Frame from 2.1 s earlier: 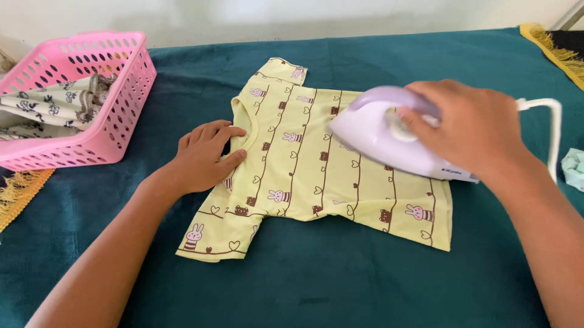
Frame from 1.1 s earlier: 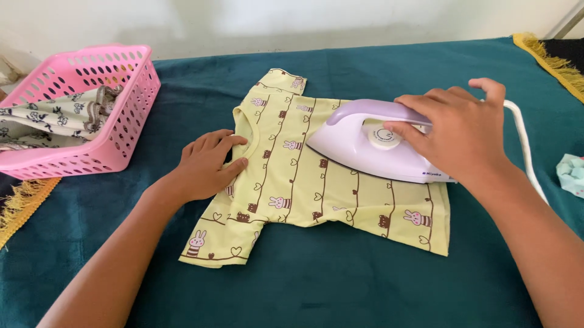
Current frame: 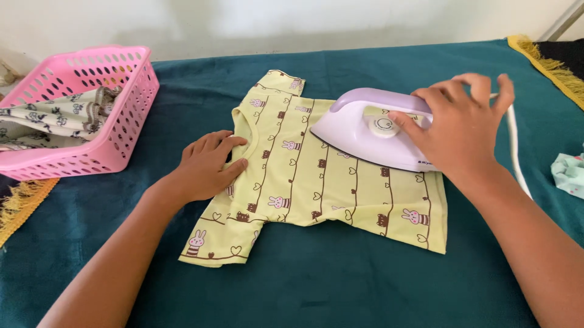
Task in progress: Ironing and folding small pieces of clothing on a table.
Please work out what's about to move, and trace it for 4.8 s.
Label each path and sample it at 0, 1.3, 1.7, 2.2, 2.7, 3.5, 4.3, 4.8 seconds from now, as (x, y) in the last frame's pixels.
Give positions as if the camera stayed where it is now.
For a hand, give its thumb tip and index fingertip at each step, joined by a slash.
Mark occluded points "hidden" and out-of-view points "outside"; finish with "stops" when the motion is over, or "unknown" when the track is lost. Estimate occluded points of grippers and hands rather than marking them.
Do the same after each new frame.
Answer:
purple and white iron: (381, 131) (364, 135) (368, 133) (374, 127) (332, 168) (336, 175) (344, 174) (392, 130)
right hand: (396, 118)/(421, 104) (392, 128)/(402, 110) (392, 128)/(400, 106) (401, 116)/(417, 103) (363, 157)/(361, 129) (365, 160)/(354, 134) (376, 157)/(361, 133) (425, 113)/(437, 96)

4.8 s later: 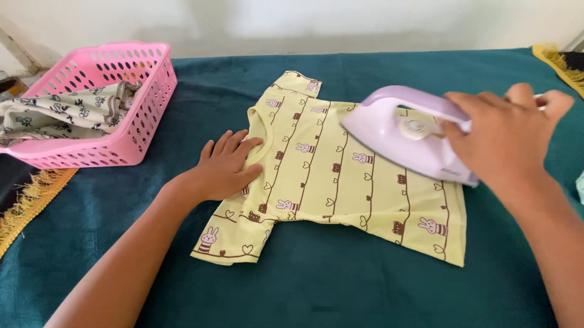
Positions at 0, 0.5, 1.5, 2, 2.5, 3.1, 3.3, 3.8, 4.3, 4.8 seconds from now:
purple and white iron: (411, 136) (388, 140) (416, 122) (353, 154) (390, 126) (355, 158) (357, 158) (358, 134) (347, 138) (367, 120)
right hand: (447, 120)/(460, 103) (413, 129)/(432, 113) (449, 116)/(483, 109) (385, 146)/(400, 130) (419, 129)/(450, 111) (398, 162)/(403, 115) (405, 157)/(409, 124) (408, 150)/(431, 151) (371, 154)/(401, 110) (388, 144)/(428, 98)

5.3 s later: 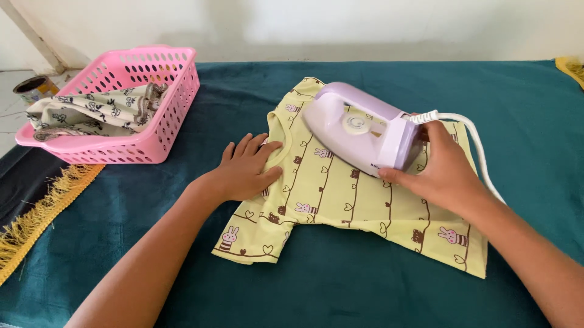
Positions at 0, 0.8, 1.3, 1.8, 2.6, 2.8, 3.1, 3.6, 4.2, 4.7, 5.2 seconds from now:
purple and white iron: (358, 128) (351, 131) (352, 133) (372, 143) (393, 148) (363, 166) (346, 169) (366, 155) (355, 181) (444, 127) (416, 181)
left hand: (279, 171)/(278, 144) (280, 172)/(278, 144) (276, 160)/(272, 138) (268, 161)/(256, 152) (247, 154)/(235, 154) (259, 153)/(249, 151) (257, 146)/(249, 139) (252, 157)/(252, 144) (255, 160)/(252, 143) stops
right hand: (378, 176)/(409, 126) (372, 189)/(407, 126) (382, 186)/(409, 124) (393, 173)/(435, 129) (418, 175)/(450, 126) (397, 190)/(421, 132) (374, 197)/(403, 140) (393, 186)/(419, 134) (395, 201)/(408, 142) (465, 164)/(511, 120) (471, 205)/(473, 161)

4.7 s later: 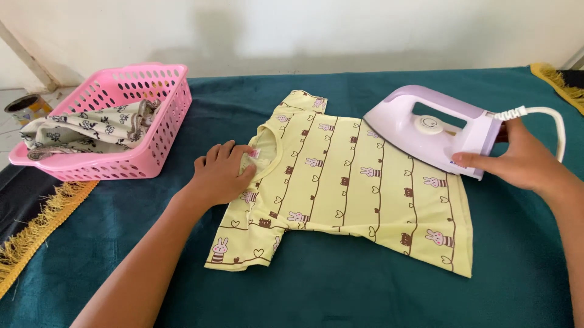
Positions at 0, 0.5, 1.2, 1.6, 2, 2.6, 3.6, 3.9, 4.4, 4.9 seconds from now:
purple and white iron: (431, 130) (407, 182) (391, 177) (424, 174) (383, 173) (428, 164) (386, 168) (393, 186) (384, 158) (411, 165)
right hand: (451, 165)/(492, 122) (460, 204)/(459, 162) (432, 190)/(438, 151) (461, 166)/(468, 143) (405, 172)/(422, 147) (454, 168)/(468, 145) (414, 173)/(424, 149) (415, 188)/(422, 167) (412, 165)/(428, 143) (435, 169)/(443, 151)

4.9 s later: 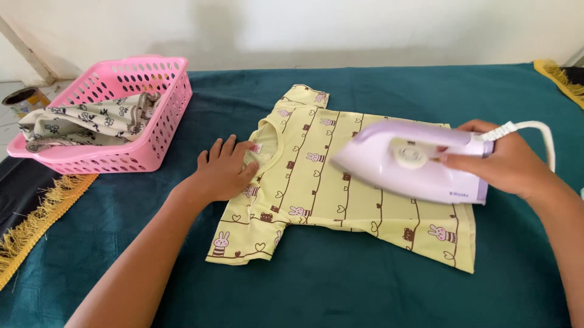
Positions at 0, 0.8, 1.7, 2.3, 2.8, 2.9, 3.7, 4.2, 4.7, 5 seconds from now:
purple and white iron: (412, 161) (396, 147) (409, 170) (388, 169) (411, 158) (392, 161) (394, 161) (413, 154) (379, 164) (420, 159)
right hand: (437, 166)/(445, 148) (414, 154)/(430, 139) (440, 164)/(447, 137) (418, 165)/(428, 138) (441, 148)/(456, 128) (423, 154)/(441, 132) (423, 153)/(444, 130) (440, 151)/(466, 133) (409, 166)/(425, 142) (448, 158)/(466, 131)

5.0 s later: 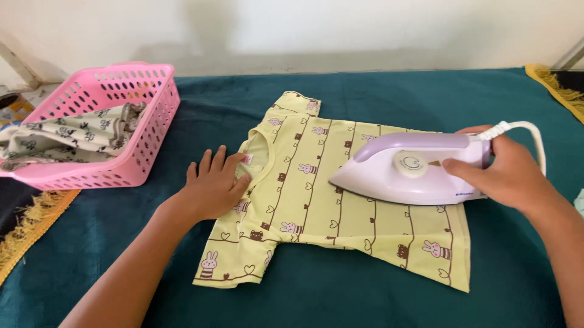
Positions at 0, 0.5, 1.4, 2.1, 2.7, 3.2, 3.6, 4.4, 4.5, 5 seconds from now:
purple and white iron: (412, 169) (367, 176) (411, 178) (397, 184) (368, 185) (396, 168) (383, 182) (394, 180) (423, 174) (359, 179)
right hand: (440, 170)/(457, 142) (398, 180)/(417, 147) (435, 181)/(452, 149) (426, 181)/(439, 148) (401, 184)/(414, 147) (425, 168)/(448, 143) (414, 187)/(428, 149) (425, 185)/(446, 132) (449, 179)/(466, 141) (393, 191)/(409, 143)

